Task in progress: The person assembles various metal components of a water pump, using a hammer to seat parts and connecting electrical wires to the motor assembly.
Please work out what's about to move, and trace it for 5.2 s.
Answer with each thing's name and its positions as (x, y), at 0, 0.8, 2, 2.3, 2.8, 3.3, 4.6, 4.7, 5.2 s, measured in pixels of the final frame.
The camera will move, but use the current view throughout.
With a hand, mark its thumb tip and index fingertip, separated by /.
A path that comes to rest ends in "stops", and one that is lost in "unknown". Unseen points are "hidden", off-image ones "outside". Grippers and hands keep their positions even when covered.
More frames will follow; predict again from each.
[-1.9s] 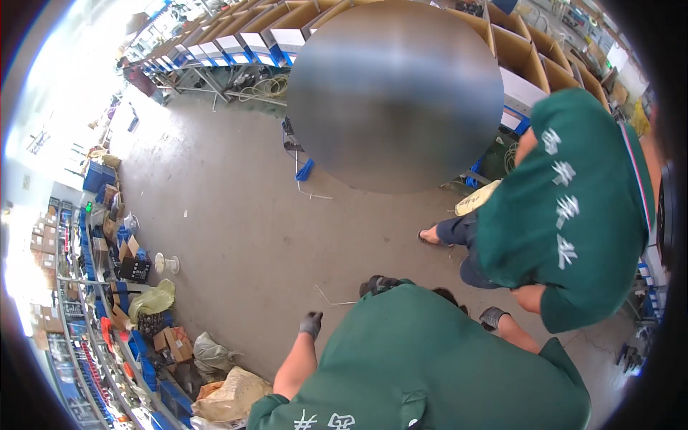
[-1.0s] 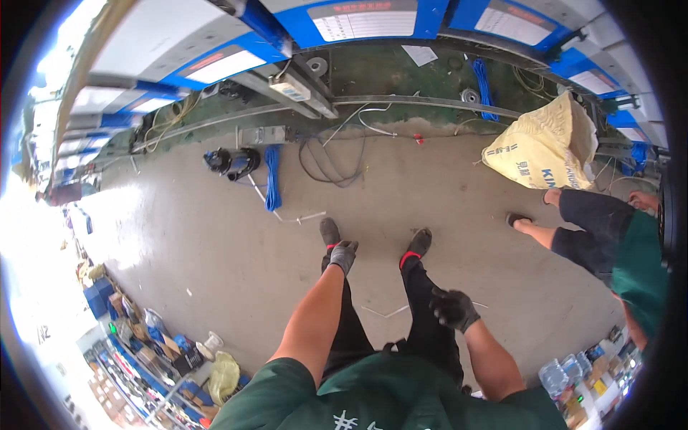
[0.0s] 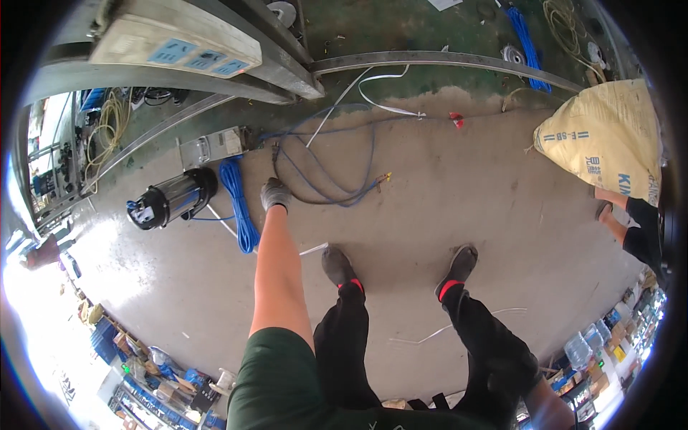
black power cord with plug: (306, 200) (313, 203) (308, 193) (333, 175) (421, 207) hidden hidden hidden hidden
left hand: (281, 184)/(276, 181) (286, 170)/(282, 160) (226, 89)/(228, 92) (255, 78)/(239, 68) (470, 242)/(461, 214) (604, 285)/(605, 268) unknown
right hand: (512, 357)/(484, 357) (516, 351)/(480, 366) (485, 358)/(453, 371) (471, 355)/(445, 363) (503, 373)/(489, 373) unknown

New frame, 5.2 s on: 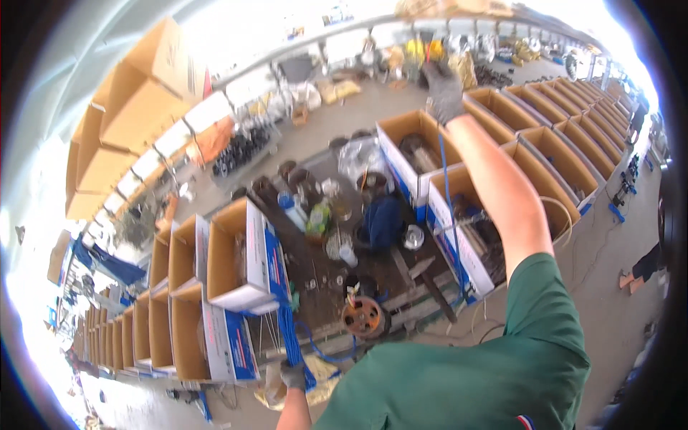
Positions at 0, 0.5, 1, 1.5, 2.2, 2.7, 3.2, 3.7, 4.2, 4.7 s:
blue test lead with red wires and black connector: (445, 172) (405, 288) (431, 381) (397, 358) (387, 360) (385, 360) (394, 358) (395, 357) (395, 356) (382, 360)
coiled blue power cable: (290, 339) (298, 326) (302, 336) (289, 335) stops
left hand: (300, 359)/(291, 355) (309, 359)/(299, 350) (342, 383)/(342, 376) (342, 369)/(349, 359) (335, 366)/(338, 360) (333, 365)/(339, 359) (338, 372)/(346, 359) (339, 374)/(341, 363) stops
right hand: (426, 62)/(426, 62) (435, 262)/(434, 253) (458, 368)/(456, 359) (392, 367)/(384, 373) (348, 369)/(348, 362) (346, 371)/(346, 362) (345, 366)/(345, 364) (339, 370)/(346, 370) (353, 358)/(356, 351) (356, 317)/(364, 283)

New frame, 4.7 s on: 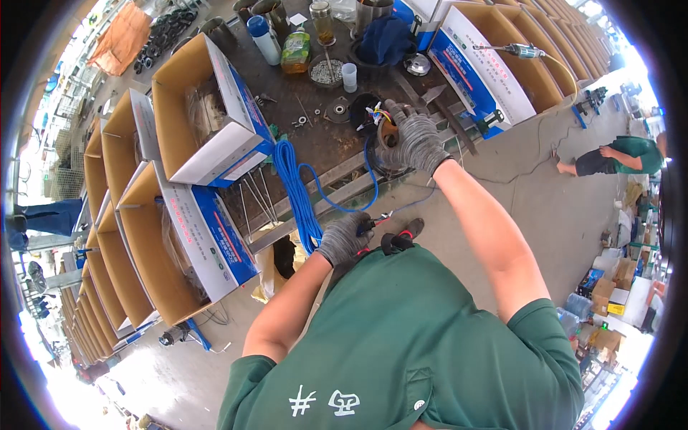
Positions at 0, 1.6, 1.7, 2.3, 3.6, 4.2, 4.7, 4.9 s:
blue test lead with red wires and black connector: (414, 203) (437, 192) (437, 191) (498, 209) (521, 40) (527, 48) (546, 31) (546, 31)
steel pump motor body with rusty end plate: (391, 140) (391, 140) (391, 140) (391, 140) (412, 143) (419, 140) (395, 154) (395, 154)
black pump top cap with wires: (367, 113) (367, 113) (367, 113) (367, 113) (367, 113) (367, 113) (363, 124) (361, 128)
coiled blue power cable: (297, 196) (296, 189) (295, 188) (292, 185) (306, 172) stops
left hand: (371, 235)/(367, 221) (362, 237)/(361, 223) (362, 238)/(361, 224) (343, 213)/(335, 207) (412, 125)/(404, 115) (417, 123)/(409, 112) (345, 142)/(338, 143) (355, 147)/(357, 149)
right hand: (386, 147)/(393, 102) (398, 220)/(396, 215) (399, 221)/(397, 215) (537, 197)/(535, 195) outside outside (484, 73)/(475, 63) (425, 120)/(418, 118)

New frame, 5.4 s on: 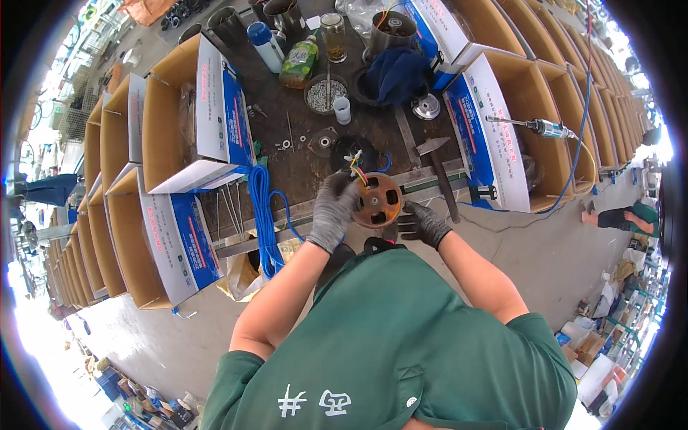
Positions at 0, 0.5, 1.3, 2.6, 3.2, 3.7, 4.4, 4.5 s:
steel pump motor body with rusty end plate: (376, 202) (371, 203) (384, 182) (412, 182) stops
black pump top cap with wires: (353, 156) (353, 156) hidden (318, 164) (367, 157) (363, 166) (358, 176) (339, 170)
left hand: (352, 185)/(349, 172) (376, 216)/(377, 170) (369, 201)/(350, 149) (343, 191)/(342, 181) (386, 173)/(392, 160) (391, 181)/(398, 172) (378, 171)/(370, 171) (345, 184)/(344, 185)
right hand: (406, 202)/(399, 213) (385, 213)/(378, 217) (408, 206)/(411, 205) (415, 213)/(421, 203) (441, 219)/(438, 213) (437, 225)/(434, 213) (451, 209)/(449, 195) (444, 196)/(442, 177)

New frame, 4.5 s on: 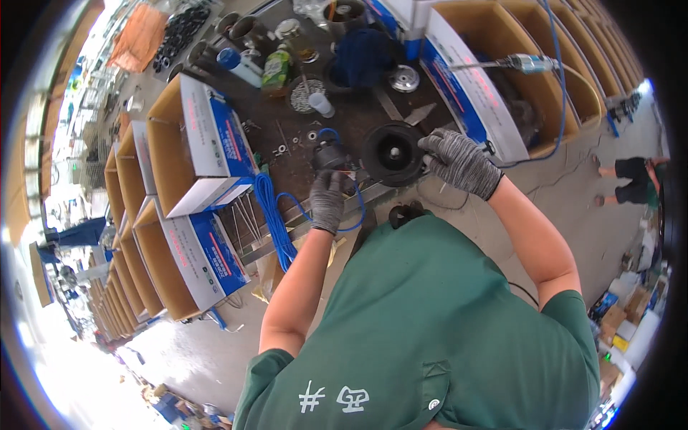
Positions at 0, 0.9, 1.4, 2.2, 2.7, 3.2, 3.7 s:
small black and white seal ring: hidden hidden hidden hidden (485, 212) (523, 248) (538, 257)
left hand: (337, 172)/(339, 173) (291, 153)/(286, 147) (290, 147)/(284, 139) (268, 127)/(262, 120) (484, 218)/(486, 206) (518, 255)/(527, 242) (534, 273)/(542, 250)
right hand: (432, 161)/(425, 143) (399, 161)/(426, 159) (452, 228)/(459, 228) (486, 227)/(485, 224) (509, 230)/(520, 198) (527, 250)/(553, 218) (542, 259)/(554, 230)

